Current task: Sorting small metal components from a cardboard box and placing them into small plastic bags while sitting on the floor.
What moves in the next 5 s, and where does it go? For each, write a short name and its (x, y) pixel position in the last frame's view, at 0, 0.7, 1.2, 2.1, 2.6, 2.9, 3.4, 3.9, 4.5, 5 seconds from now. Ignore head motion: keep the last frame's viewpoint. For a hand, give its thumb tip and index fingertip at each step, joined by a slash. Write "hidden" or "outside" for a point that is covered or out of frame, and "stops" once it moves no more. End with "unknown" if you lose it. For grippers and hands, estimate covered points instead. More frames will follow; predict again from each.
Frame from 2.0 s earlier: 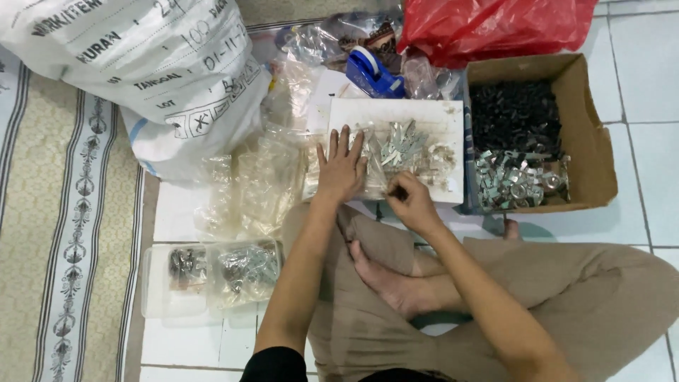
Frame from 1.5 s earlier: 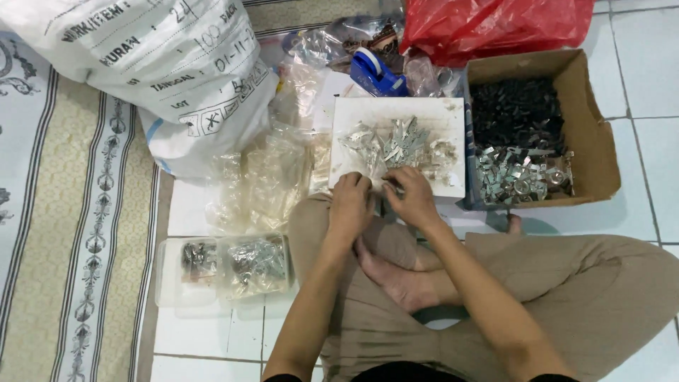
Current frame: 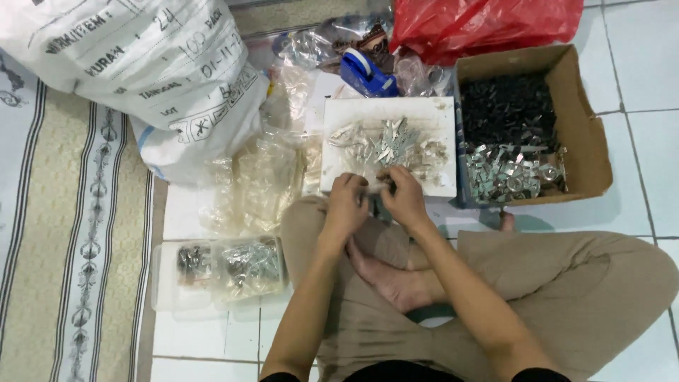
small clear plastic bag of metal parts: (358, 154) (358, 162) (357, 162) (344, 155) (352, 163) (358, 159) (351, 154) (348, 146) (349, 137) (350, 136)
left hand: (364, 198)/(366, 183) (371, 180)/(343, 141) (338, 137)/(336, 134) (359, 213)/(357, 183) (359, 210)/(365, 202) (350, 191)/(353, 180) (353, 199)/(354, 182) (345, 163)/(335, 152) (375, 179)/(365, 149) (377, 178)/(368, 147)
right hand: (384, 190)/(379, 180) (387, 190)/(375, 175) (393, 192)/(369, 180) (380, 192)/(364, 175) (388, 206)/(374, 199) (383, 182)/(378, 166) (375, 187)/(372, 178) (365, 154)/(368, 143) (392, 85)/(393, 74) (380, 75)/(385, 72)

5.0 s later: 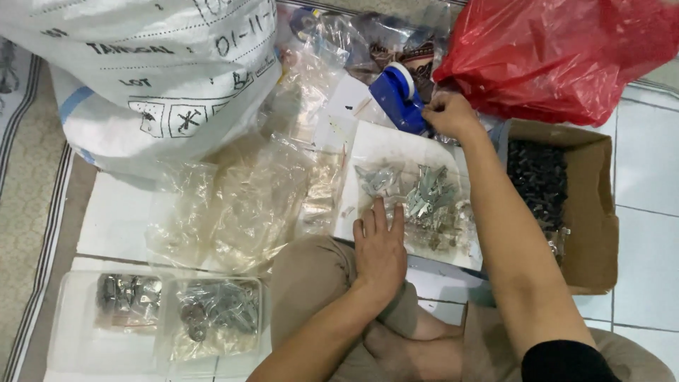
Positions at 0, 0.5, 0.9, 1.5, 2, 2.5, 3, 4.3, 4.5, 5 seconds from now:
small clear plastic bag of metal parts: (379, 183) (379, 183) (380, 183) (378, 181) (375, 179) (378, 178) (391, 188) (348, 190) (328, 183) (346, 184)
strip of clear tape: hidden hidden (433, 111) (440, 116) (388, 186) (387, 183) hidden hidden hidden hidden
left hand: (394, 242)/(397, 205) (394, 241)/(397, 205) (395, 237)/(399, 205) (394, 235)/(393, 204) (396, 242)/(390, 210) (395, 242)/(387, 217) (388, 229)/(391, 206) (330, 203)/(321, 197) (324, 195)/(312, 188) (325, 194)/(314, 182)
right hand: (422, 114)/(427, 111) (429, 106)/(430, 104) (436, 119)/(442, 107) (448, 123)/(447, 117) (391, 197)/(389, 182) (384, 194)/(400, 175) (434, 206)/(432, 181) (358, 184)/(370, 151) (340, 213)/(339, 178) (362, 255)/(365, 225)

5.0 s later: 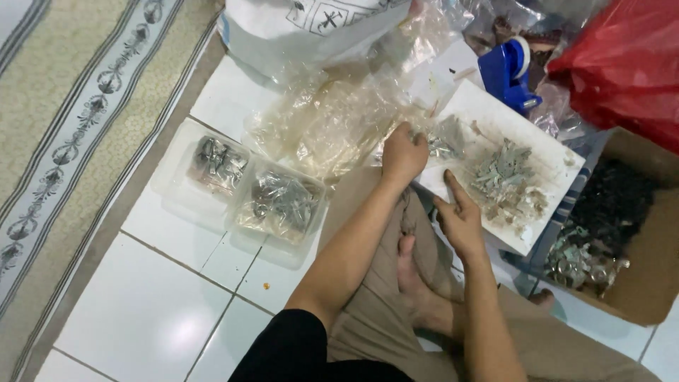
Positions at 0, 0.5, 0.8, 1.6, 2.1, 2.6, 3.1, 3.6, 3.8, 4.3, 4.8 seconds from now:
small clear plastic bag of metal parts: (439, 138) (432, 136) (403, 151) (271, 205) (273, 188) (310, 200) stops
small clear plastic bag: hidden hidden hidden hidden hidden (320, 95) (370, 113) (523, 254) (492, 269) (541, 269) (551, 287)
left hand: (421, 137)/(410, 128) (428, 134)/(426, 136) (388, 154)/(388, 146) (249, 223)/(207, 214) (286, 217)/(261, 198) (313, 111)/(292, 95) (336, 112)/(350, 104) (496, 265)/(502, 232) (471, 276)/(471, 263) (547, 277)/(551, 248) (547, 272)/(554, 260)
right hand: (438, 202)/(447, 177) (476, 139)/(493, 121) (426, 139)/(421, 139) (266, 185)/(264, 171) (292, 201)/(272, 182) (445, 224)/(439, 216) (449, 223)/(447, 213) (563, 254)/(569, 242) (536, 260)/(545, 244) (551, 279)/(556, 267) (578, 287)/(584, 279)

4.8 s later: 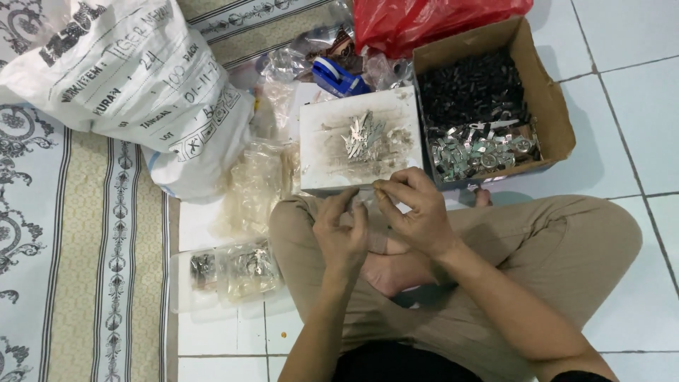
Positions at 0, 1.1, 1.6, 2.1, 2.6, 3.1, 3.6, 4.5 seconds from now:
small clear plastic bag: (366, 207) (369, 191) (366, 180) (365, 145) (357, 152) (334, 192) (339, 185) (306, 130)
left hand: (358, 200)/(356, 188) (369, 209)/(344, 178) (379, 198)/(365, 187) (365, 188)/(357, 184) (356, 192)/(354, 180) (312, 194)/(317, 194) (344, 201)/(346, 199) (323, 152)/(315, 147)
right hand: (379, 192)/(374, 184) (378, 206)/(374, 165) (390, 186)/(381, 168) (385, 187)/(380, 166) (386, 183)/(377, 163) (425, 150)/(419, 137) (373, 190)/(369, 161) (366, 139)/(333, 123)

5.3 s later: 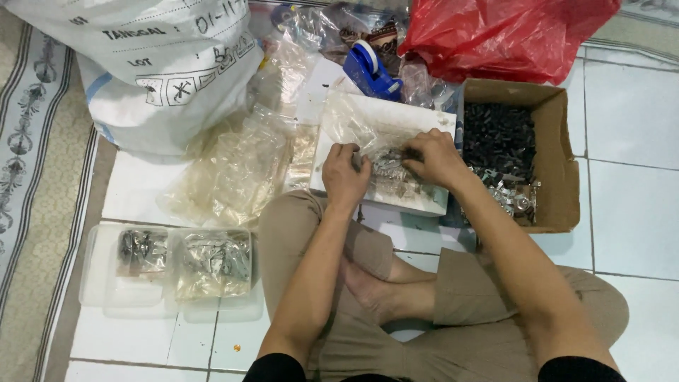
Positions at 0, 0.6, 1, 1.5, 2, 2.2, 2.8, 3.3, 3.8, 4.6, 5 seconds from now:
small clear plastic bag: (359, 127) (354, 127) (363, 129) (352, 124) (345, 126) (344, 122) (344, 125) (343, 126) (348, 119) (350, 124) (347, 125)
bunch of small silver metal pieces: (395, 161) (399, 161) (389, 157) (382, 142) (394, 155) (389, 156) (389, 157) (396, 159) (381, 141) (401, 158) (407, 153)
left hand: (366, 159)/(358, 150) (366, 153)/(363, 140) (378, 156)/(380, 146) (376, 151)/(377, 140) (361, 145)/(363, 136) (362, 147)/(364, 138) (363, 148)/(365, 139) (366, 146)/(368, 138) (362, 146)/(367, 137) (371, 148)/(376, 142) (371, 147)/(374, 141)
right hand: (405, 167)/(404, 153) (411, 166)/(414, 159) (386, 166)/(393, 161) (384, 151)/(386, 131) (396, 172)/(410, 142) (395, 169)/(397, 145) (399, 152)/(400, 148) (406, 164)/(408, 163) (385, 146)/(385, 129) (412, 164)/(413, 155) (423, 153)/(425, 151)

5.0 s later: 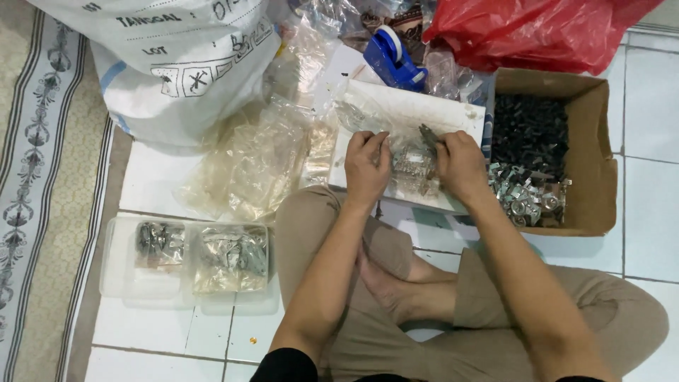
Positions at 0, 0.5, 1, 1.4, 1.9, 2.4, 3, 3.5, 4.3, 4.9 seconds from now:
bunch of small silver metal pieces: (421, 145) (409, 147) (400, 131) (411, 149) (408, 149) (408, 148) (399, 145) (427, 156) (414, 159) (415, 162)
right hand: (439, 146)/(440, 144) (417, 153)/(413, 156) (406, 145)/(412, 118) (389, 163)/(429, 137) (409, 155)/(417, 144) (413, 153)/(418, 146) (405, 153)/(409, 144) (431, 171)/(437, 154) (418, 172)/(422, 163) (418, 173)/(422, 163)

